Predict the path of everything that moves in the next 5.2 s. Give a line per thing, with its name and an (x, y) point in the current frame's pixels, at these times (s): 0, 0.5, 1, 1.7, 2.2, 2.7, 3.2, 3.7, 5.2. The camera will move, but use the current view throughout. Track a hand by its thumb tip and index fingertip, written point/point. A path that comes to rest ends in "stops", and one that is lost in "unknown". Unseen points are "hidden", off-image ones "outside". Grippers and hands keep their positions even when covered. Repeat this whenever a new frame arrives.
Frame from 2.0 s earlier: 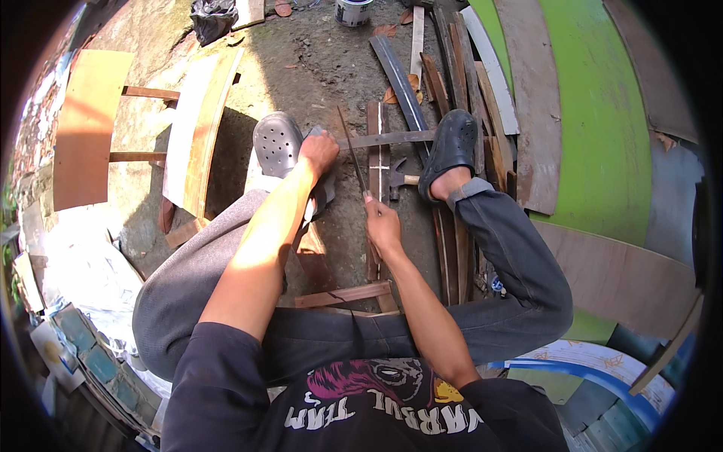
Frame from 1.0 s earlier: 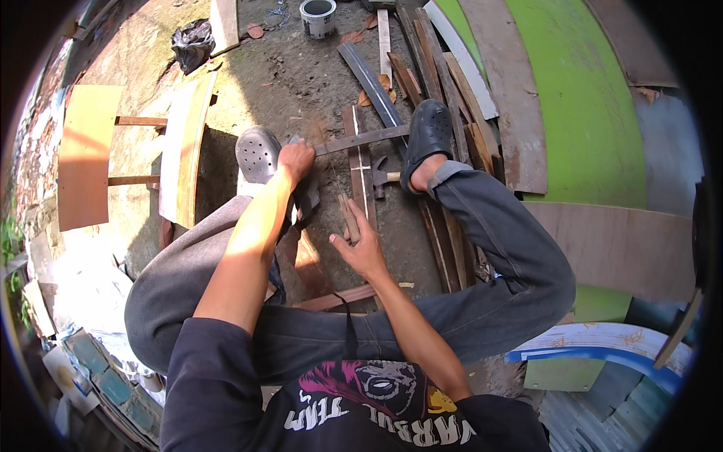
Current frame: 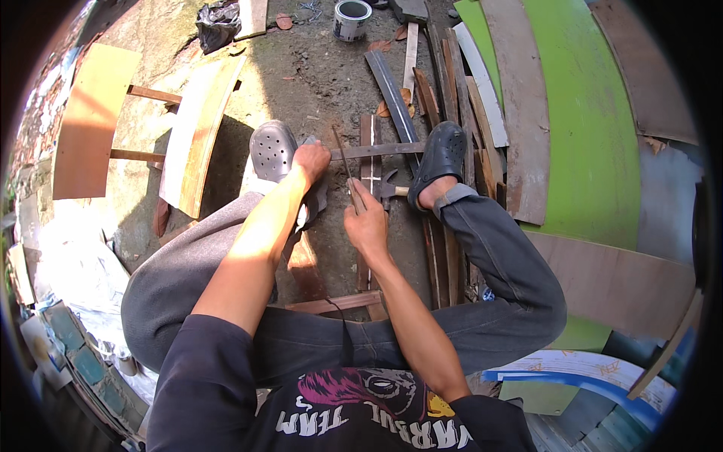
hand saw with wooden handle: (347, 172) (350, 182) (352, 191) (351, 214) (350, 198) (352, 182) (371, 224) (398, 235) (372, 214)
left hand: (322, 155)/(318, 156) (317, 159)/(317, 153) (317, 155)/(315, 153) (317, 157)/(314, 154) (318, 156)/(316, 151) (320, 155)/(316, 153) (315, 158)/(313, 155) (327, 164)/(328, 146) (327, 149)/(317, 144)
right hand: (355, 210)/(359, 185) (359, 227)/(363, 199) (360, 234)/(364, 204) (359, 259)/(363, 225) (359, 240)/(364, 211) (359, 227)/(364, 200) (374, 272)/(379, 245) (408, 276)/(415, 248) (382, 260)/(390, 232)

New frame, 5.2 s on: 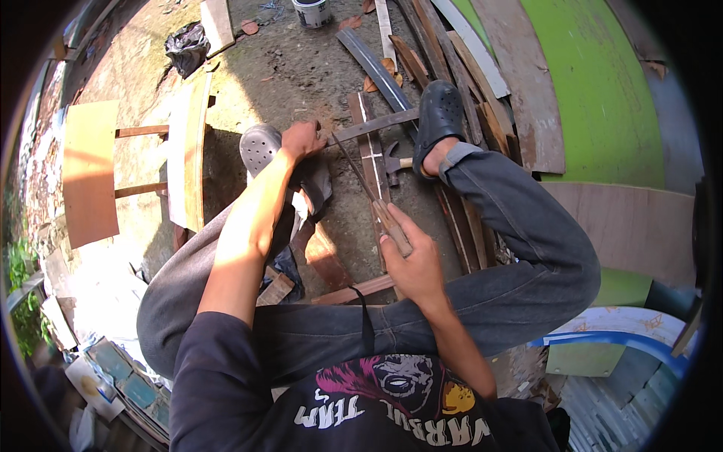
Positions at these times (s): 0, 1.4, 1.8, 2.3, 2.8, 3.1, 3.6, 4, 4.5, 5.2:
hand saw with wooden handle: (368, 193) (357, 199) (352, 183) (352, 186) (354, 188) (349, 167) (343, 175) (361, 206) (346, 177) (348, 180)
left hand: (324, 135)/(314, 132) (315, 147)/(317, 139) (316, 145)/(320, 136) (316, 147)/(320, 137) (315, 149)/(318, 140) (314, 149)/(318, 138) (313, 151)/(317, 142) (314, 149)/(313, 148) stops
right hand: (386, 240)/(392, 209) (375, 241)/(377, 206) (373, 232)/(374, 199) (371, 231)/(372, 198) (373, 234)/(374, 201) (365, 211)/(368, 179) (352, 211)/(358, 182) (375, 250)/(377, 210) (358, 218)/(365, 188) (361, 223)/(368, 196)

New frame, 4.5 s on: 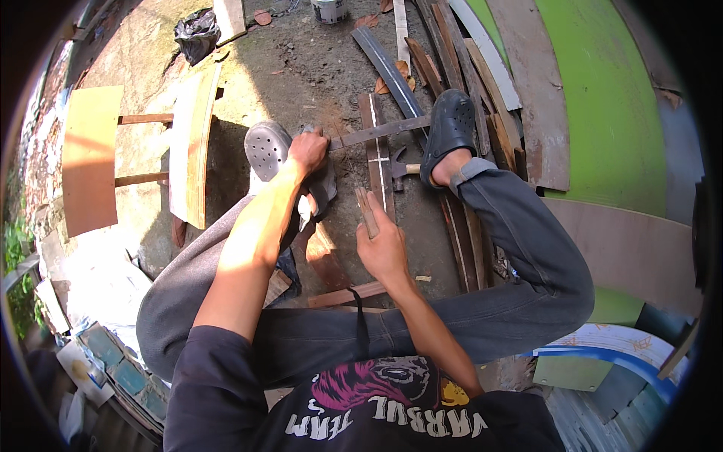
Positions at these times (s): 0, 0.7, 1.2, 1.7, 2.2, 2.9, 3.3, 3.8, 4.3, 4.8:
hand saw with wooden handle: (354, 183) (356, 187) (386, 200) (371, 217) (385, 226) (427, 189) (434, 201) (386, 222) (376, 237) (372, 244)
short brown wooden strip: hidden hidden hidden hidden hidden (337, 97) (396, 158) (366, 228) (359, 231) (351, 225)
left hand: (322, 146)/(322, 145) (323, 152)/(323, 148) (322, 150)/(324, 144) (319, 148)/(320, 143) (322, 154)/(321, 140) (351, 72)/(344, 53) (411, 92)/(418, 65) (321, 150)/(376, 154) (318, 150)/(367, 166) (310, 145)/(343, 141)
right hand: (363, 226)/(373, 196) (367, 231)/(374, 204) (402, 255)/(411, 217) (383, 264)/(390, 231) (397, 273)/(406, 242) (433, 238)/(444, 207) (422, 231)/(425, 209) (366, 278)/(375, 244) (362, 274)/(377, 263) (362, 269)/(374, 265)

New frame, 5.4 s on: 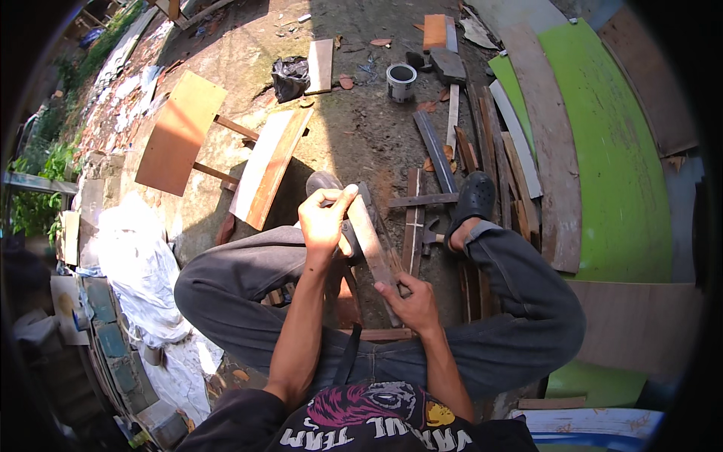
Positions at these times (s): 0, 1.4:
hand saw with wooden handle: (391, 254) (422, 205)
short brown wooden strip: (372, 251) (331, 227)
left hand: (348, 187)/(346, 199) (288, 188)/(297, 195)
right hand: (379, 285)/(392, 289) (408, 238)/(419, 214)

